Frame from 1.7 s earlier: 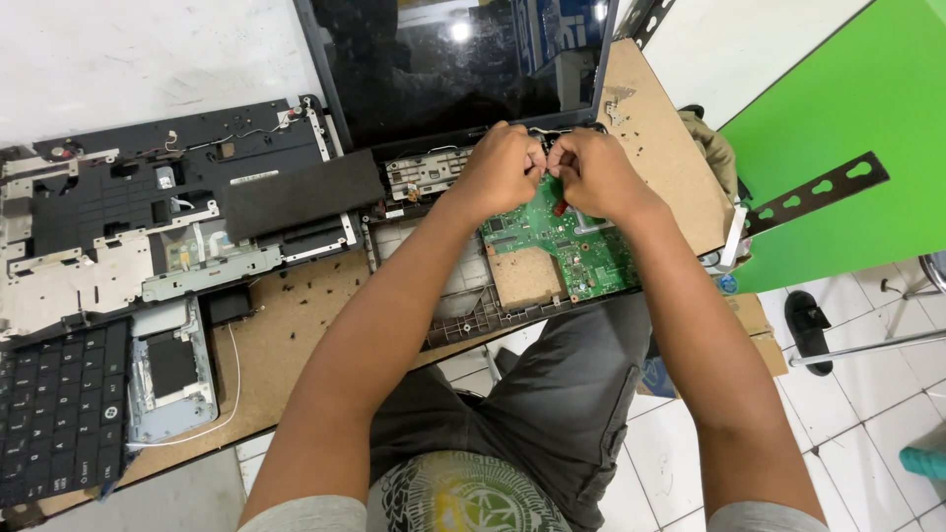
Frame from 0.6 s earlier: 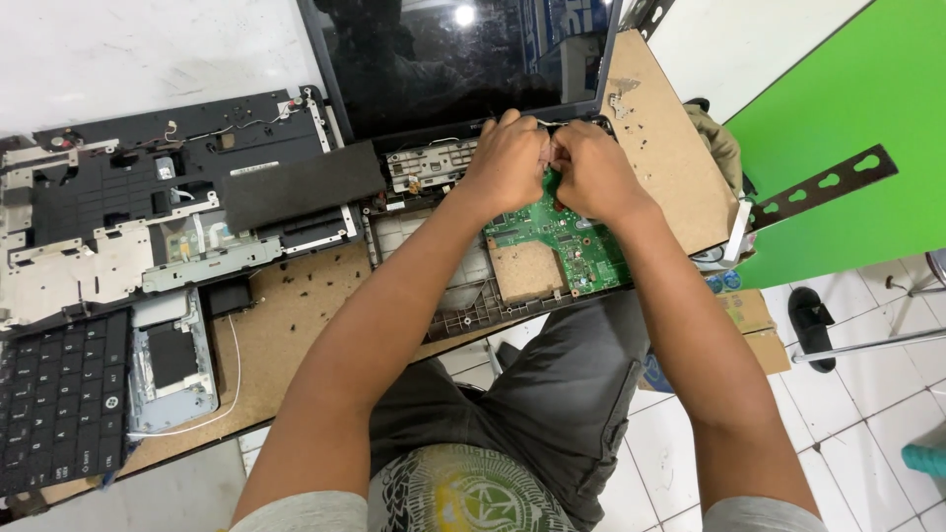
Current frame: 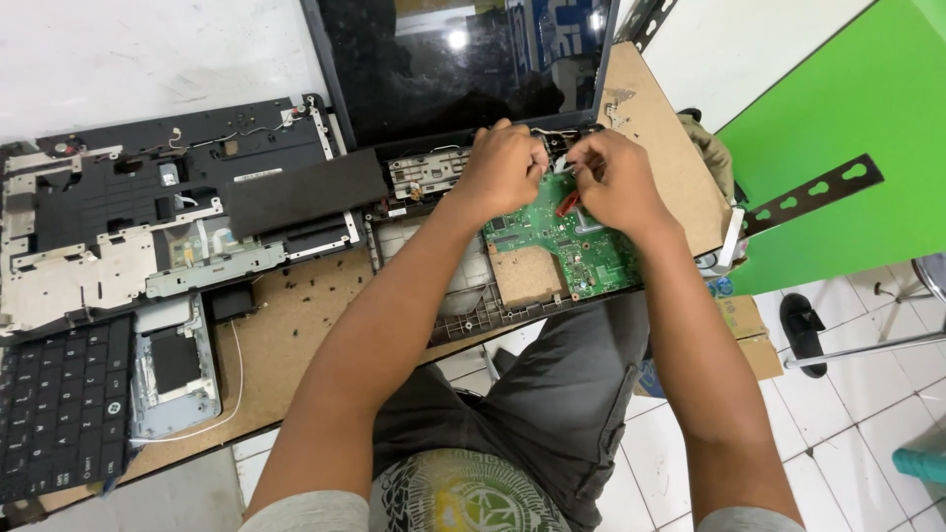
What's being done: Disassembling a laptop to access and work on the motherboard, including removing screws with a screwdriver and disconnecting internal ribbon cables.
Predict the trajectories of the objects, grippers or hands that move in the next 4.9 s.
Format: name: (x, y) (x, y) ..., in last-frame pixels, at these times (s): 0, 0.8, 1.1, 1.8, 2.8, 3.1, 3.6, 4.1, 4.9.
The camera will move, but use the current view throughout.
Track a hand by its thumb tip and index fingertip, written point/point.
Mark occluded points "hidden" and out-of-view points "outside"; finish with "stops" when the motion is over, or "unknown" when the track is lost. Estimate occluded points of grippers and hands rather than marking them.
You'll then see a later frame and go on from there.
red-handled screwdriver: (569, 201) (622, 135) (620, 129) (660, 104) (603, 167) (536, 189) (519, 193) (514, 197) (509, 199)
left hand: (538, 174)/(537, 175) (555, 178)/(563, 169) (565, 183)/(564, 162) (563, 168)/(567, 152) (456, 297)/(453, 273) (449, 300)/(447, 283) (445, 297)/(443, 285) stops
right hand: (583, 168)/(572, 162) (626, 146)/(616, 133) (620, 141)/(612, 135) (657, 118)/(651, 105) (573, 181)/(587, 166) (517, 210)/(512, 186) (504, 202)/(495, 189) (505, 207)/(499, 197) (512, 210)/(502, 201)

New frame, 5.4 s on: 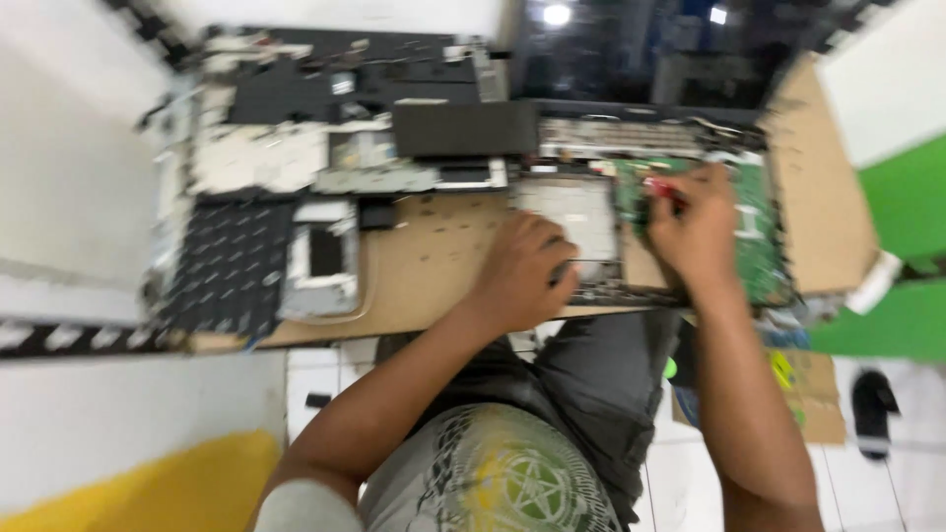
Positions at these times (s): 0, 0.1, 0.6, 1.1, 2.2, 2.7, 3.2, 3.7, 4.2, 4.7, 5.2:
red-handled screwdriver: (664, 191) (658, 195) (560, 214) (453, 184) (460, 74) (462, 90) (469, 183) (455, 170) (455, 156) (452, 155) (423, 168)
black laptop top case with metal plates: (347, 112) (347, 112) (347, 112) (337, 114) (295, 73) (298, 82) (343, 107) stops
flat black rectangular panel: (464, 129) (464, 129) (464, 129) (463, 124) (412, 59) (412, 67) (466, 119) (446, 130) (450, 132) (471, 129) (451, 142)
left hand: (575, 268)/(574, 259) (572, 267)/(571, 262) (577, 267)/(574, 248) (567, 269)/(561, 277) (570, 273)/(565, 264) (572, 272)/(566, 262) (569, 272)/(562, 267) (571, 270)/(565, 260) (569, 271)/(561, 267) (574, 273)/(570, 259) (597, 268)/(588, 248)
right hand: (660, 195)/(655, 184) (653, 196)/(652, 195) (524, 208)/(516, 178) (449, 200)/(425, 143) (433, 98)/(420, 84) (435, 113)/(416, 98) (456, 194)/(435, 162) (431, 171)/(422, 139) (431, 157)/(424, 143) (432, 152)/(431, 135) (425, 162)/(414, 139)

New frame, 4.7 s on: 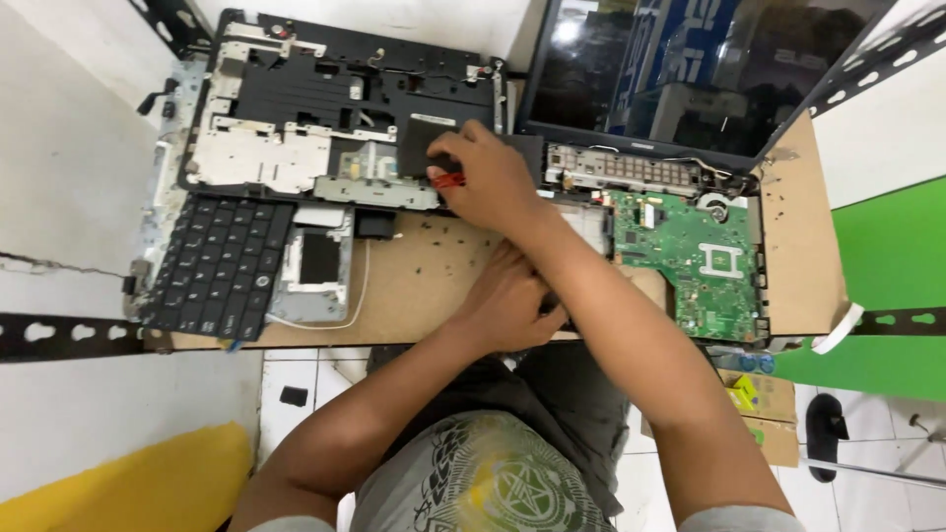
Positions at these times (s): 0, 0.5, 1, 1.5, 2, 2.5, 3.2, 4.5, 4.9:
red-handled screwdriver: (449, 180) (421, 193) (463, 155) (474, 198) (791, 238) (763, 252) (769, 248) (747, 244) (785, 265)
flat black rectangular panel: (470, 154) (441, 169) (439, 134) (446, 172) stops
left hand: (560, 303)/(557, 288) (582, 303)/(575, 282) (593, 306)/(585, 273) (578, 304)/(573, 287) (498, 279)/(501, 274) (446, 268)/(449, 258) (427, 271)/(425, 260) (428, 262)/(433, 255) (432, 260)/(434, 257)
right hand: (431, 176)/(430, 159) (423, 187)/(413, 163) (478, 148)/(451, 136) (449, 189)/(432, 173) (829, 213)/(762, 223) (769, 222)/(729, 231) (761, 226)/(758, 225) (729, 226)/(728, 222) (779, 227)/(767, 228)

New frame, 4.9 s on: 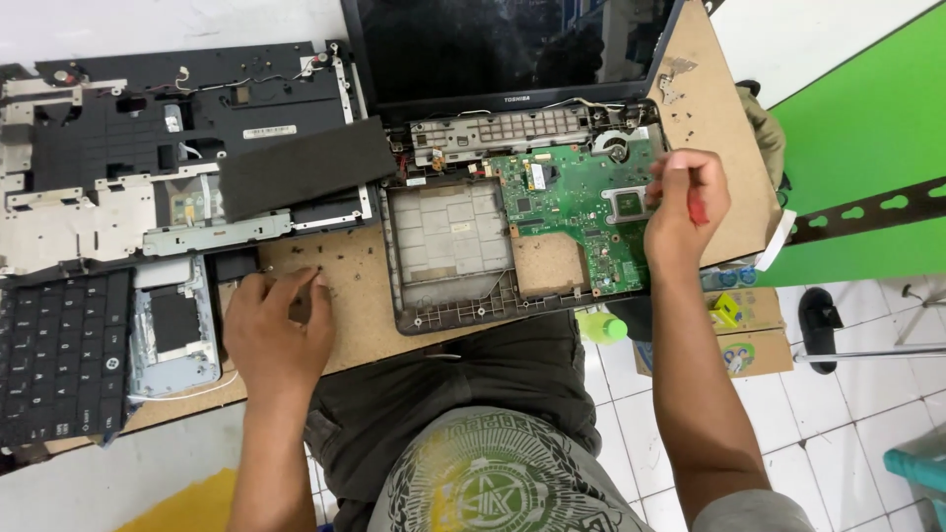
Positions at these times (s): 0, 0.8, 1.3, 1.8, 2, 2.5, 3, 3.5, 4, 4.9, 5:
red-handled screwdriver: (692, 197) (678, 204) (676, 204) (673, 203) (674, 205) (654, 187) (640, 186) (626, 187) (629, 191) (622, 196) (621, 194)
left hand: (309, 277)/(311, 273) (312, 272)/(313, 274) (308, 275)/(310, 274) (305, 272)/(308, 272) (299, 276)/(307, 272) (419, 265)/(417, 257) (544, 174)/(555, 169) (539, 190)/(548, 185) stops
right hand: (678, 156)/(666, 160) (674, 157)/(657, 168) (664, 158)/(647, 169) (664, 160)/(648, 170) (663, 160)/(649, 171) (674, 173)/(640, 163) (621, 184)/(625, 170) (608, 191)/(605, 181) (611, 193)/(608, 185) (602, 205)/(606, 189) (603, 204)/(605, 187)

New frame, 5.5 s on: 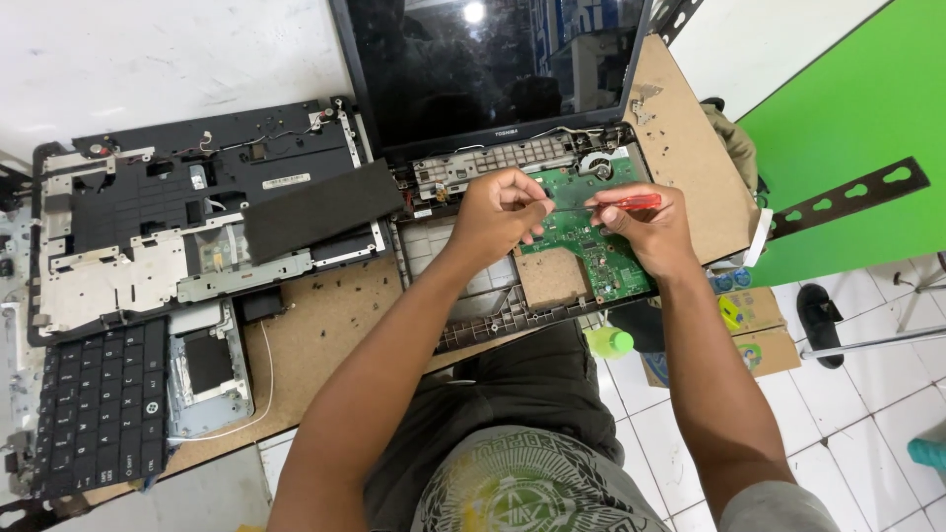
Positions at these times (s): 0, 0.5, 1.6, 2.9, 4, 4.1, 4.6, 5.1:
red-handled screwdriver: (613, 204) (626, 167) (595, 141) (590, 130) (606, 123) (601, 127) (598, 127) (592, 126)
left hand: (541, 207)/(545, 201) (546, 220)/(543, 200) (546, 223)/(543, 207) (550, 222)/(546, 205) (603, 122)/(614, 106) (616, 127)/(616, 107) (600, 120)/(606, 100) (601, 122)/(603, 103)
right hand: (599, 212)/(600, 195) (611, 169)/(608, 162) (584, 140)/(585, 140) (571, 142)/(586, 146) (591, 144)/(585, 152) (588, 145)/(581, 149) (582, 138)/(585, 148) (578, 141)/(583, 150)

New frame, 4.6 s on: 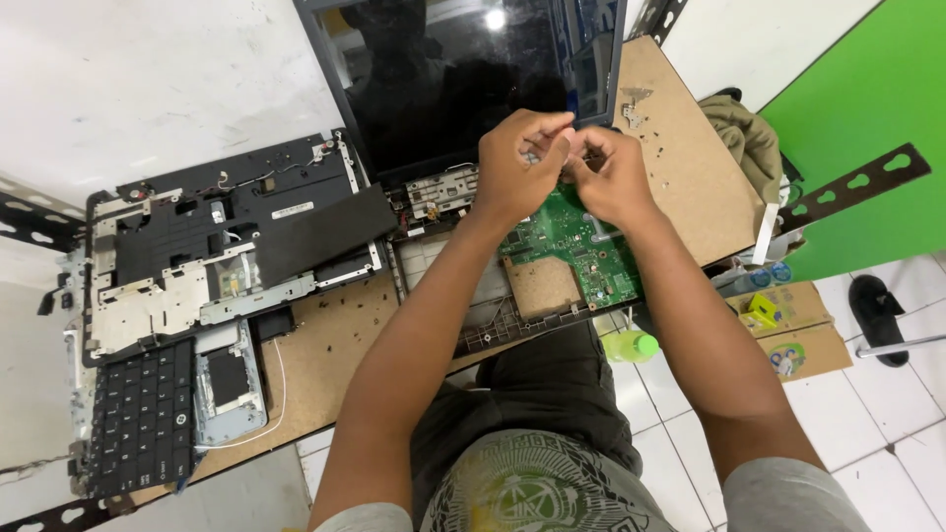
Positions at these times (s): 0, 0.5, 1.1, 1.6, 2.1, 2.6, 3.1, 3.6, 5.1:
left hand: (570, 132)/(573, 113) (567, 136)/(568, 117) (572, 147)/(575, 134) (568, 143)/(572, 138) (569, 148)/(567, 142) (566, 146)/(571, 134) (580, 143)/(575, 150) (575, 138)/(563, 150) (578, 133)/(566, 140)

